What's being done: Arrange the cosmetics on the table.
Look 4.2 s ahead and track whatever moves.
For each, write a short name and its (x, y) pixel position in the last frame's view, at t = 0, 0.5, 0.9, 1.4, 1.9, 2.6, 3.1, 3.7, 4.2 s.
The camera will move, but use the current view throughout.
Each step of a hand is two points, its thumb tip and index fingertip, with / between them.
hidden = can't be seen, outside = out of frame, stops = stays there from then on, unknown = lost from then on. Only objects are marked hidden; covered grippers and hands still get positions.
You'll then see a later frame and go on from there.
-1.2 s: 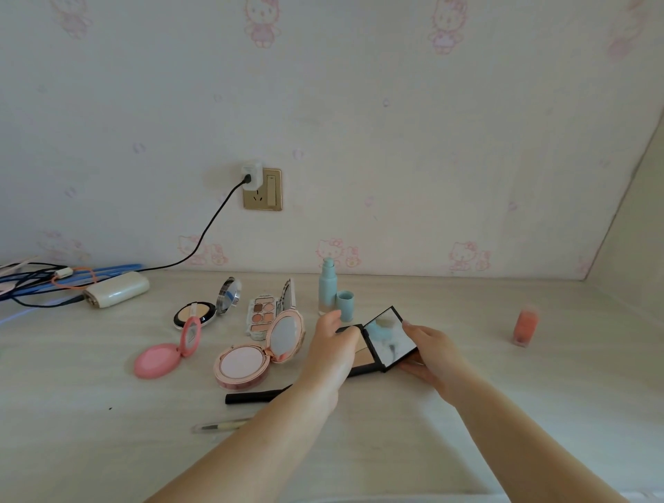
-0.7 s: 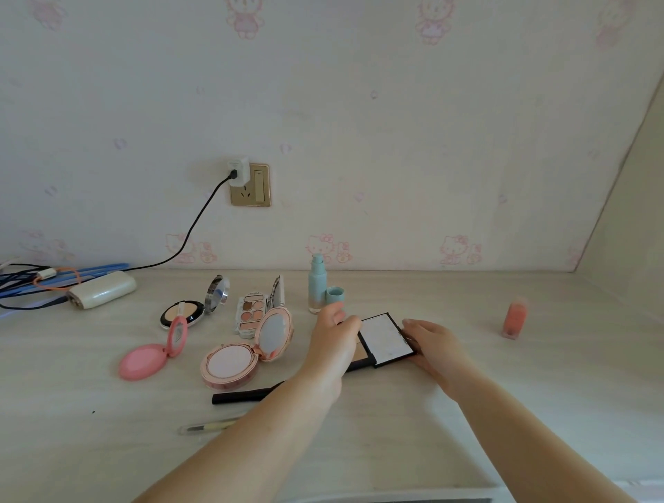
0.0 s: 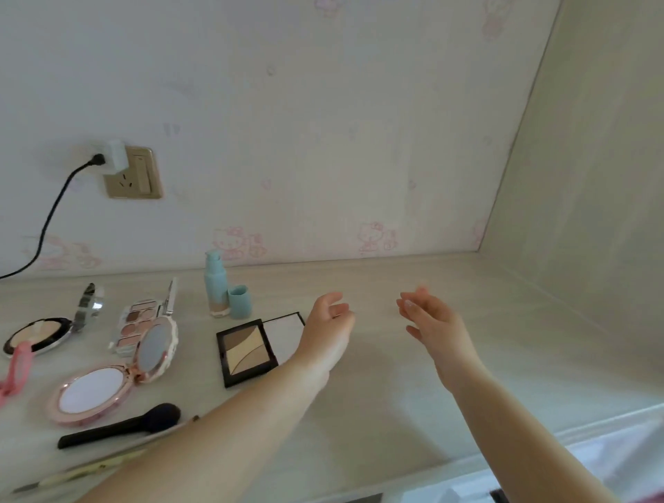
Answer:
coral lip gloss tube: (425, 307) (430, 305) (420, 292) (362, 293) (308, 301) (296, 326) (290, 336) (258, 368) (231, 408)
coral lip gloss applicator cap: (421, 291) (433, 288) (426, 281) (374, 281) (322, 289) (319, 307) (334, 309) (307, 361) (276, 395)
left hand: (348, 311)/(344, 291) (434, 310)/(414, 288) (427, 297)/(419, 296) (372, 297)/(369, 287) (323, 304)/(327, 295) (314, 325)/(320, 325) (303, 341)/(299, 332) (270, 367)/(265, 328) (247, 403)/(250, 352)
right hand: (406, 303)/(400, 297) (441, 294)/(443, 279) (424, 282)/(424, 277) (376, 278)/(369, 270) (321, 276)/(326, 289) (319, 315)/(315, 312) (339, 308)/(322, 301) (310, 372)/(308, 342) (278, 404)/(282, 336)

